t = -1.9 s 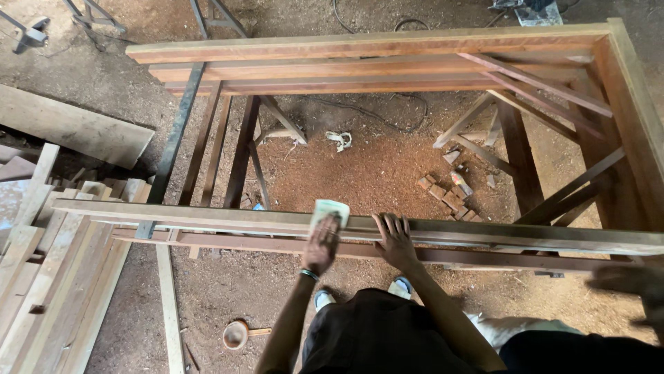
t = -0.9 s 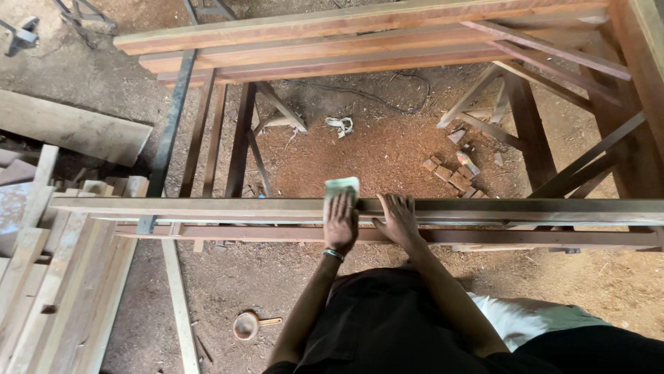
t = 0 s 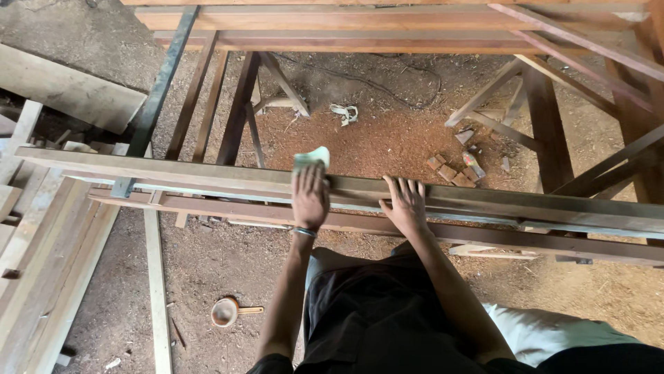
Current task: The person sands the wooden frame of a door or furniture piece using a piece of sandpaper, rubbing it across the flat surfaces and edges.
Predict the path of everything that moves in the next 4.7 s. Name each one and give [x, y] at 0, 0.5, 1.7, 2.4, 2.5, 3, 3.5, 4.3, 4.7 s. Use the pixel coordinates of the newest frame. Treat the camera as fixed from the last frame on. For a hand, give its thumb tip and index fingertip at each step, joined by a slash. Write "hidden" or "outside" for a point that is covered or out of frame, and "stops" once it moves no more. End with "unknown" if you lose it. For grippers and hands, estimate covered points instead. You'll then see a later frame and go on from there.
green sandpaper sheet: [311, 163] [325, 173] [299, 173] [302, 178] [312, 186] [294, 174] [274, 175] [262, 176] [228, 169]
left hand: [323, 178]/[319, 162] [332, 194]/[332, 173] [317, 187]/[312, 169] [318, 194]/[312, 177] [324, 205]/[321, 186] [311, 187]/[303, 171] [294, 189]/[285, 171] [274, 197]/[272, 176] [240, 181]/[239, 165]
right hand: [380, 201]/[389, 174] [378, 201]/[386, 175] [386, 206]/[390, 181] [382, 214]/[394, 189] [381, 212]/[395, 187] [384, 212]/[394, 187] [388, 218]/[398, 190] [338, 193]/[349, 176] [291, 207]/[310, 183]

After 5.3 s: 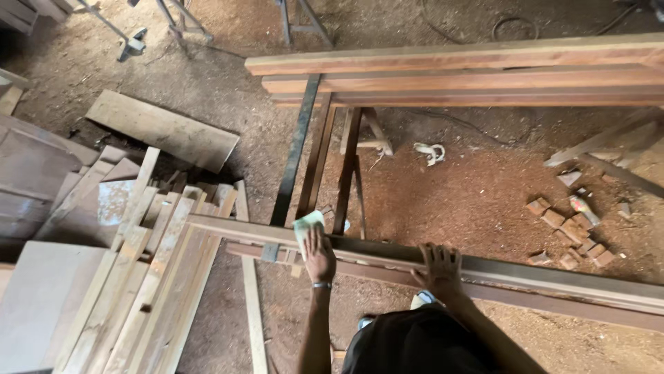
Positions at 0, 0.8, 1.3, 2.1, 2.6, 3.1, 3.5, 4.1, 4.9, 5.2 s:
green sandpaper sheet: [309, 228] [324, 228] [282, 219] [263, 223] [248, 227] [231, 222] [263, 223] [291, 227] [263, 229] [219, 220]
left hand: [327, 239]/[320, 224] [339, 241]/[330, 223] [297, 231]/[290, 215] [273, 243]/[270, 224] [258, 245]/[255, 227] [245, 233]/[239, 218] [265, 240]/[266, 223] [297, 248]/[295, 229] [266, 252]/[266, 233] [225, 239]/[225, 223]
right hand: [413, 273]/[424, 246] [410, 266]/[421, 237] [406, 276]/[419, 248] [359, 247]/[369, 237] [366, 248]/[375, 241] [365, 251]/[377, 241] [363, 252]/[375, 236] [354, 259]/[369, 237] [372, 249]/[376, 237] [371, 242]/[376, 244]

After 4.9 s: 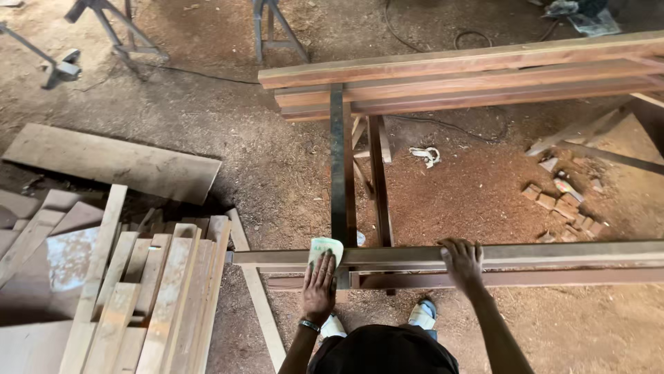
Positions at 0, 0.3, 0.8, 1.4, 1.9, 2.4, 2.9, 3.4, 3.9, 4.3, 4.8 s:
green sandpaper sheet: [326, 252] [269, 254] [278, 262] [292, 248] [287, 245] [250, 236] [265, 241] [273, 248] [308, 250] [335, 249] [320, 248]
left hand: [333, 277]/[331, 255] [280, 273]/[278, 256] [289, 282]/[282, 262] [294, 267]/[295, 247] [294, 266]/[287, 247] [269, 248]/[256, 234] [281, 253]/[270, 238] [290, 260]/[281, 245] [323, 269]/[319, 250] [343, 281]/[336, 253] [297, 281]/[272, 256]
right hand: [443, 248]/[440, 236] [447, 239]/[446, 242] [443, 220]/[449, 235] [386, 240]/[392, 244] [377, 245]/[392, 238] [373, 229]/[390, 219] [383, 239]/[400, 236] [383, 249]/[398, 243] [381, 251]/[395, 237] [341, 283]/[337, 249] [321, 265]/[319, 249]

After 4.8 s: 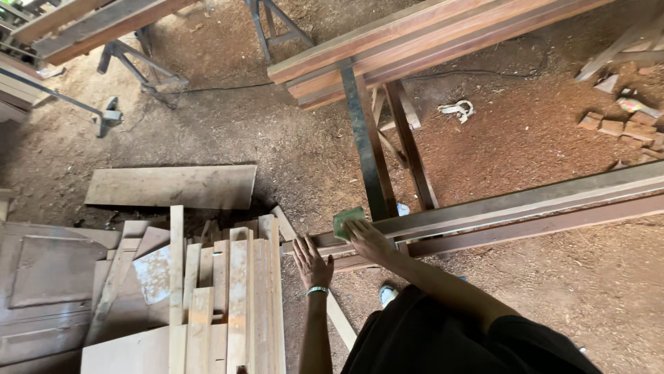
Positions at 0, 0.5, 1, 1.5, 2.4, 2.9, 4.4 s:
green sandpaper sheet: [349, 222] [347, 230] [343, 228] [343, 227] [360, 238] [366, 230] [415, 214]
left hand: [330, 257]/[302, 235] [335, 255]/[303, 235] [335, 255]/[299, 235] [341, 254]/[310, 234] [341, 254]/[326, 242] [344, 254]/[328, 246] [364, 246]/[350, 231]
right hand: [352, 239]/[347, 223] [356, 248]/[343, 238] [356, 246]/[339, 234] [337, 254]/[331, 234] [347, 268]/[341, 243] [358, 253]/[350, 232] [388, 227]/[395, 208]

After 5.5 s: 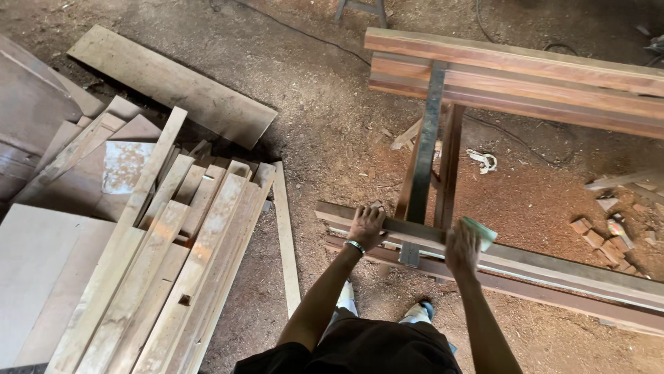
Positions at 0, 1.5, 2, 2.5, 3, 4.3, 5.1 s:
green sandpaper sheet: [477, 234] [518, 237] [522, 239] [541, 247] [538, 249] [544, 252] [522, 240]
left hand: [389, 235]/[383, 215] [444, 244]/[434, 220] [441, 245]/[433, 224] [441, 243]/[434, 224] [437, 248]/[430, 227] [439, 243]/[434, 222] [440, 245]/[435, 225]
right hand: [450, 226]/[459, 212] [490, 242]/[497, 225] [495, 231]/[500, 223] [508, 231]/[521, 225] [505, 242]/[520, 232] [512, 248]/[532, 236] [502, 232]/[500, 226]

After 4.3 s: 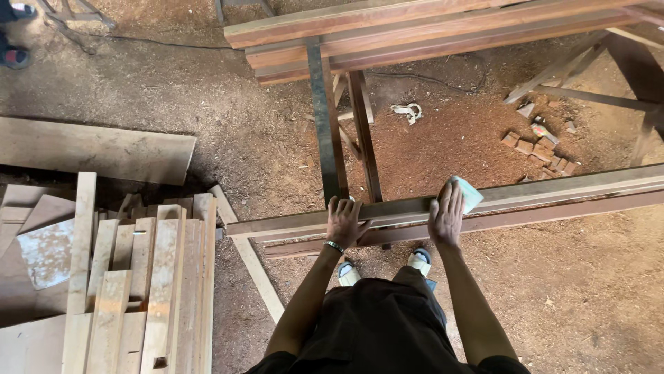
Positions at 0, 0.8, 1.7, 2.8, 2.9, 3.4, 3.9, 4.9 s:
green sandpaper sheet: [465, 195] [447, 189] [483, 199] [510, 182] [520, 189] [505, 178] [480, 176] [484, 185]
left hand: [371, 222]/[360, 202] [373, 223]/[362, 206] [413, 219]/[400, 195] [419, 213]/[396, 189] [419, 214]/[398, 192] stops
right hand: [436, 202]/[451, 184] [427, 188]/[425, 181] [466, 211]/[463, 190] [487, 196]/[486, 175] [500, 205]/[496, 182] [470, 185]/[485, 165] [451, 178]/[451, 175] [462, 196]/[464, 176]

